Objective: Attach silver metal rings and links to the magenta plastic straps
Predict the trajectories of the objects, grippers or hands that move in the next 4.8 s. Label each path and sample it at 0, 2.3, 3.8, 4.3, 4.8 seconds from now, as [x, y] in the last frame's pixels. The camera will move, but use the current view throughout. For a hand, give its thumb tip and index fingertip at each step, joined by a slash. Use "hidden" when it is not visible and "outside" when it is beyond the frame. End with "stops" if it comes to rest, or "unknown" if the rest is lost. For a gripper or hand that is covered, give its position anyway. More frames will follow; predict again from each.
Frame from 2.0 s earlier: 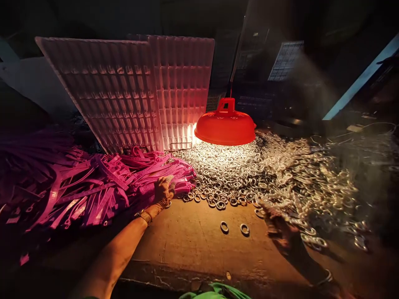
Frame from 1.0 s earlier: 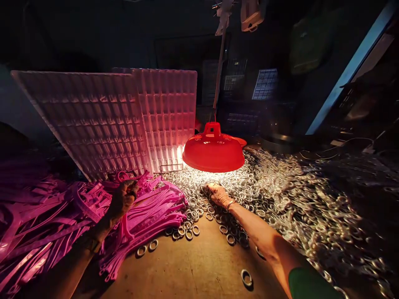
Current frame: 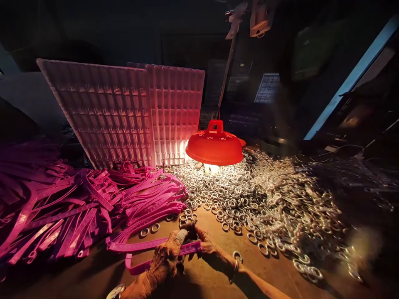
magenta plastic strap: [134, 248] hidden [149, 277] [157, 273] [178, 251]
silver metal clasp with ring: [190, 232] [201, 228] [187, 246] [187, 243] [199, 231]
right hand: [187, 246]/[182, 234] [203, 230]/[197, 228] [197, 252]/[190, 253] [191, 240]/[189, 242] [201, 225]/[201, 226]

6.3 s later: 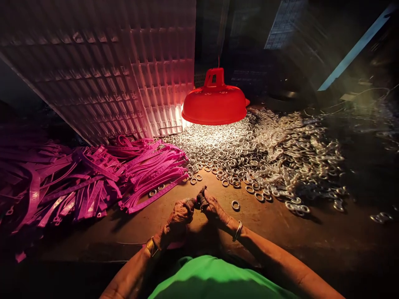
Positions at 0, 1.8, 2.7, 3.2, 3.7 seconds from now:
magenta plastic strap: [176, 243] [143, 264] [182, 249] [164, 269] [149, 266]
silver metal clasp with ring: [198, 203] [207, 246] [210, 241] [212, 239] [215, 248]
left hand: [198, 201]/[192, 209] [206, 245]/[201, 267] [214, 214]/[204, 225] [213, 234]/[205, 247] [212, 248]/[203, 266]

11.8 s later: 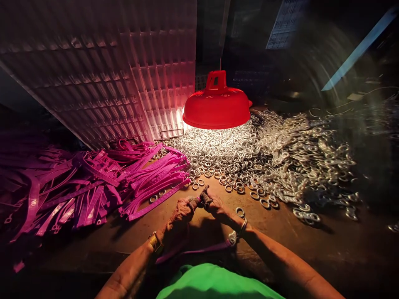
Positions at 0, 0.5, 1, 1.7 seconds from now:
magenta plastic strap: [181, 252] [170, 258] [163, 280] [171, 271]
silver metal clasp with ring: [233, 238] [233, 235] [233, 231] [240, 228]
silver metal clasp with ring: hidden [205, 211] [213, 245] [211, 236]
left hand: [203, 200]/[203, 205] [203, 206]/[200, 213] [215, 244]/[204, 259] [218, 232]/[211, 245]

